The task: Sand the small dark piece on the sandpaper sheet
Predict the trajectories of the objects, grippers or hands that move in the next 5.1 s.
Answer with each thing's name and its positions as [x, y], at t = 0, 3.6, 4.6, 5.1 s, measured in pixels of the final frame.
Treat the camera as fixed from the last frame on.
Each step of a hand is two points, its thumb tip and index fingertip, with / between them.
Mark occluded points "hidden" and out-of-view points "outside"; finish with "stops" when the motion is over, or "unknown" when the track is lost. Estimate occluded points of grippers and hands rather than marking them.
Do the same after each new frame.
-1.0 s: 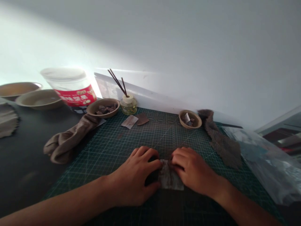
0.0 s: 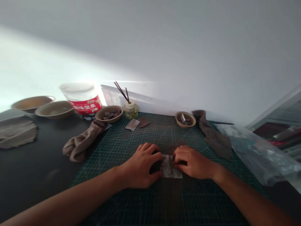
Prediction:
left hand: [160, 175]/[163, 163] [151, 162]/[148, 151] [163, 166]/[165, 154] [160, 170]/[164, 161]

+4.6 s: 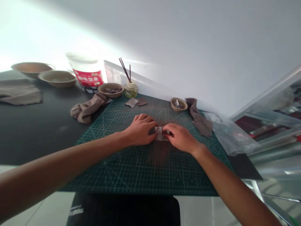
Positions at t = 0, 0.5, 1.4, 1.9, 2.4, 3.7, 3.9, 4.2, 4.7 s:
small dark piece: [165, 132] [164, 133] [162, 133] [164, 128] [159, 131] [165, 127] [159, 131] [160, 130] hidden
left hand: [155, 135]/[158, 128] [153, 138]/[156, 133] stops

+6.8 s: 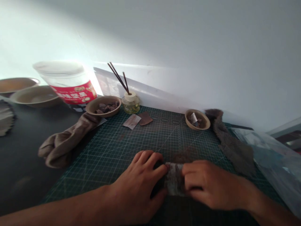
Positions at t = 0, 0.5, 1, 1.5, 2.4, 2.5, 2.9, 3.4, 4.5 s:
small dark piece: [175, 162] [178, 159] [179, 161] [180, 163] [181, 160] hidden hidden hidden [194, 143]
left hand: [162, 189]/[169, 174] [162, 190]/[168, 175] [161, 190]/[168, 175] [162, 191]/[169, 176] [163, 190]/[169, 174] [163, 190]/[169, 174] [162, 191]/[169, 175] [163, 191]/[169, 174] [191, 149]/[195, 141]
right hand: [183, 188]/[186, 193] [184, 170]/[186, 177] [184, 183]/[184, 189] [185, 173]/[185, 181] [186, 170]/[187, 178] [186, 185]/[187, 192] [181, 179]/[182, 185] [183, 184]/[186, 190] [201, 145]/[200, 141]

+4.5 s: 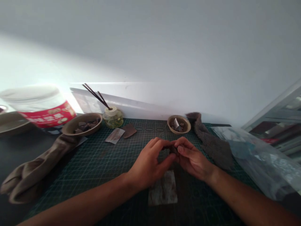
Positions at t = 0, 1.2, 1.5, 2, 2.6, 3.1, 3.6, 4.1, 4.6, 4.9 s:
small dark piece: [173, 149] [171, 150] [171, 149] [171, 151] [168, 148] [168, 149] [168, 146] [169, 147] [169, 151] [169, 151]
left hand: [172, 155]/[174, 147] [168, 154]/[167, 156] [167, 152]/[169, 148] [168, 155]/[171, 146] [167, 151]/[168, 146] [167, 152]/[168, 146] [167, 149]/[167, 145] [167, 150]/[169, 145] [168, 153]/[171, 148] [167, 154]/[171, 148]
right hand: [179, 150]/[178, 146] [176, 154]/[174, 147] [176, 154]/[174, 146] [176, 154]/[174, 146] [184, 152]/[184, 154] [178, 147]/[170, 148] [170, 149]/[168, 152] [173, 150]/[170, 144] [176, 152]/[173, 149] [176, 154]/[175, 150]

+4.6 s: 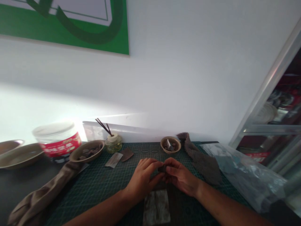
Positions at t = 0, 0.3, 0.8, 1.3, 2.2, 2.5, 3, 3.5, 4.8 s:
small dark piece: [162, 168] [162, 168] [162, 165] [155, 196] hidden hidden hidden hidden hidden
left hand: [161, 171]/[163, 166] [160, 172]/[163, 166] [162, 170]/[162, 163] [159, 162]/[157, 154] [142, 177]/[139, 170] [144, 176]/[142, 168] [150, 191]/[148, 180] [152, 199]/[150, 186] [151, 197]/[149, 184]
right hand: [166, 168]/[165, 167] [166, 170]/[167, 168] [166, 166]/[165, 163] [156, 205]/[154, 201] outside outside [162, 203]/[161, 189] [155, 201]/[155, 188] unknown

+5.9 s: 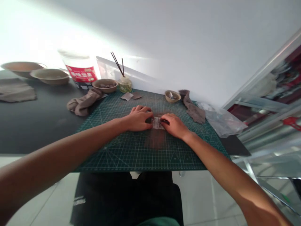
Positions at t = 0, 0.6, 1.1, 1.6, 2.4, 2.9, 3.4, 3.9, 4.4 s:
small dark piece: [161, 121] [156, 120] [155, 125] [155, 120] [158, 118] [155, 126] [157, 129] [160, 121] [157, 120]

